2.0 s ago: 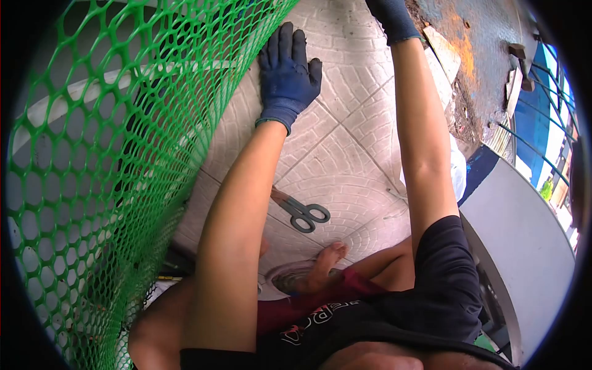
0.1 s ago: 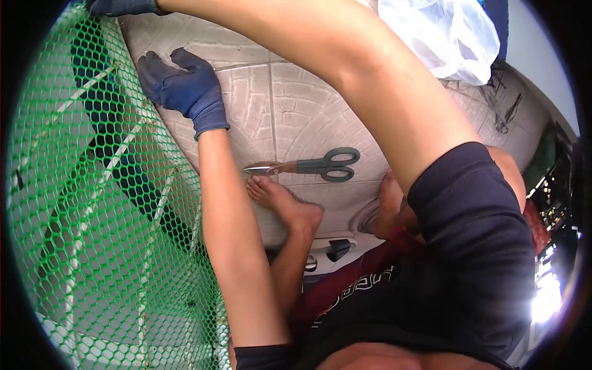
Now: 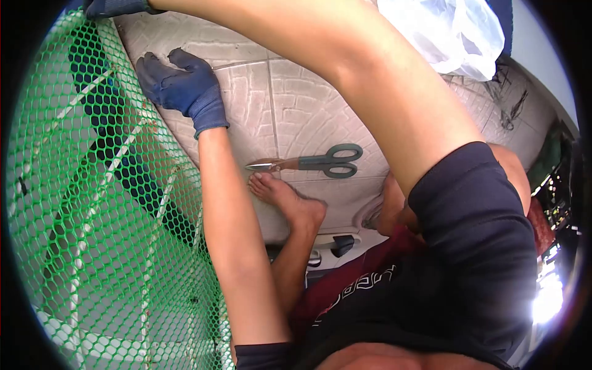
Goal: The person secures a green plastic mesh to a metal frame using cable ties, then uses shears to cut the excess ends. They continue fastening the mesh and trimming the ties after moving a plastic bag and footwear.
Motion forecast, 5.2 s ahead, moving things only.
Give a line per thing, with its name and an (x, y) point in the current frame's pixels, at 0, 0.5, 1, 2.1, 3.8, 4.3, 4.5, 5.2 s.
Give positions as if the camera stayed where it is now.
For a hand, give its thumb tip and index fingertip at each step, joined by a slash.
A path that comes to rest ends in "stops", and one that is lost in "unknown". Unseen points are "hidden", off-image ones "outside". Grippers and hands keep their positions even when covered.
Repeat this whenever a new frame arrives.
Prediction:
left hand: (175, 48)/(152, 52) (178, 45)/(155, 49) (170, 48)/(139, 53) (169, 49)/(138, 54) (177, 45)/(144, 49) (164, 54)/(134, 58) stops
right hand: (86, 3)/(90, 3) (83, 15)/(84, 11) (90, 5)/(93, 7) (81, 12)/(88, 14) outside/(96, 1) (80, 16)/(84, 17) unknown

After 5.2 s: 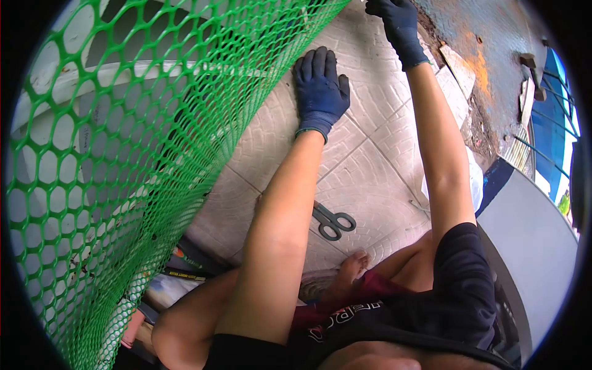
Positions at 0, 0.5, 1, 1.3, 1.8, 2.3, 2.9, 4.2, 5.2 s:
black cable tie: hidden (386, 80) (425, 97) (477, 122) (423, 149) (407, 136) (398, 135) (419, 146) (369, 119)
left hand: (345, 73)/(332, 48) (366, 85)/(352, 57) (424, 57)/(415, 53) (475, 94)/(437, 81) (436, 134)/(439, 103) (434, 126)/(430, 96) (419, 116)/(423, 99) (423, 156)/(429, 126) (367, 84)/(366, 80)
right hand: outside (405, 101)/(407, 101) (444, 128)/(447, 124) (484, 163)/(485, 150) (433, 170)/(432, 159) (405, 157)/(405, 145) (397, 160)/(405, 144) (409, 165)/(414, 146) (384, 153)/(382, 139)

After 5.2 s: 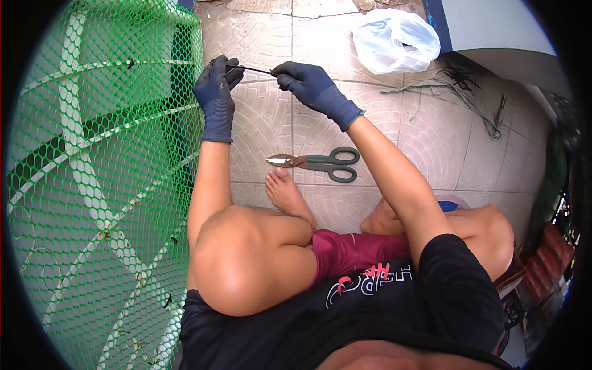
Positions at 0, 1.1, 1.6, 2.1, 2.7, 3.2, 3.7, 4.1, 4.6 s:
black cable tie: (248, 68) (237, 10) (237, 17) (235, 15) (236, 17) (232, 17) (236, 16) (224, 13) (215, 14)
left hand: (221, 56)/(226, 54) (248, 76)/(244, 63) (248, 77)/(246, 64) (248, 78)/(247, 64) (248, 77)/(247, 64) (248, 78)/(246, 64) (246, 78)/(246, 65) stops
right hand: (279, 75)/(276, 69) (258, 24)/(254, 31) (258, 28)/(255, 37) (256, 28)/(252, 36) (259, 30)/(255, 39) (252, 30)/(250, 39) (256, 29)/(254, 39) (248, 20)/(251, 34) (237, 20)/(247, 28)

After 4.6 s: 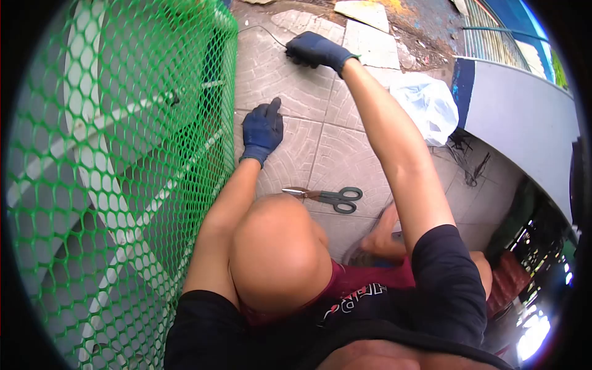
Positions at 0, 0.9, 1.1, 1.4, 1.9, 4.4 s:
left hand: (280, 115)/(279, 99) (290, 201)/(279, 210) (290, 203)/(280, 215) unknown
right hand: (288, 46)/(294, 57) (286, 43)/(290, 40) (284, 41)/(288, 37) (277, 33)/(281, 31) (264, 30)/(270, 29) unknown

